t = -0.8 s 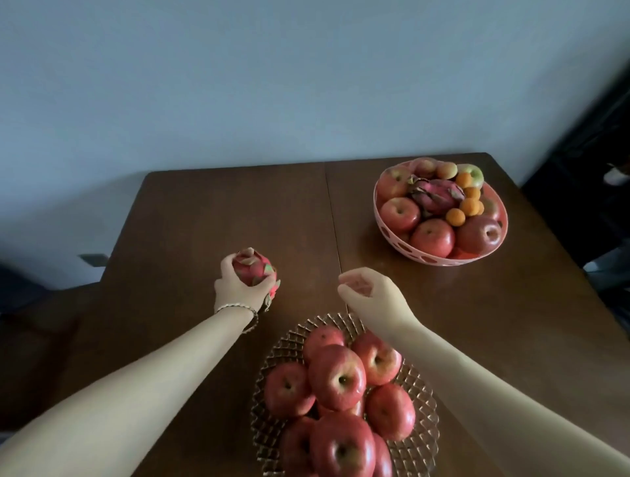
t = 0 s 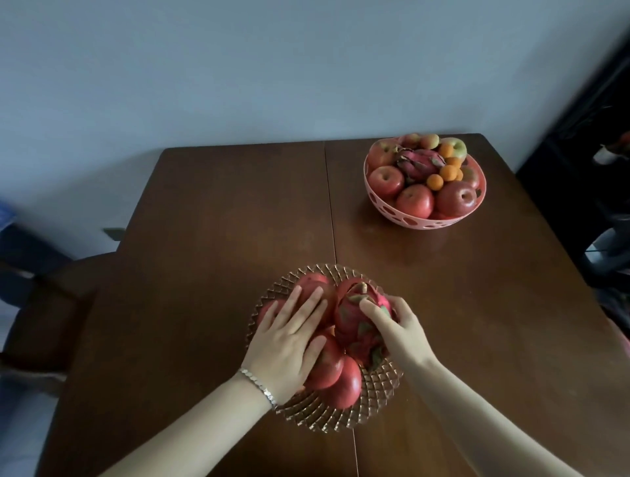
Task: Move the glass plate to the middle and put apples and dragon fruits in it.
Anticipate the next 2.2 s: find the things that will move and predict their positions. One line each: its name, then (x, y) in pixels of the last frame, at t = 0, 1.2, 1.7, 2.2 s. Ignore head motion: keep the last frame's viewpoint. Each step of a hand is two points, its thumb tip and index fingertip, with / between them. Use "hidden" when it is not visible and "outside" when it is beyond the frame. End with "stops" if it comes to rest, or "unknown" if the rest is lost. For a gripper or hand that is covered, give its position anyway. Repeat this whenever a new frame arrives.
dragon fruit: (361, 317) (363, 323) (340, 239) (322, 180)
glass plate with apples: (327, 348) (329, 346) (317, 275) (302, 212)
left hand: (322, 326)/(320, 309) (261, 309)/(261, 320) unknown
right hand: (362, 303)/(368, 300) (383, 290)/(369, 306) (343, 214)/(342, 236) (328, 153)/(333, 184)

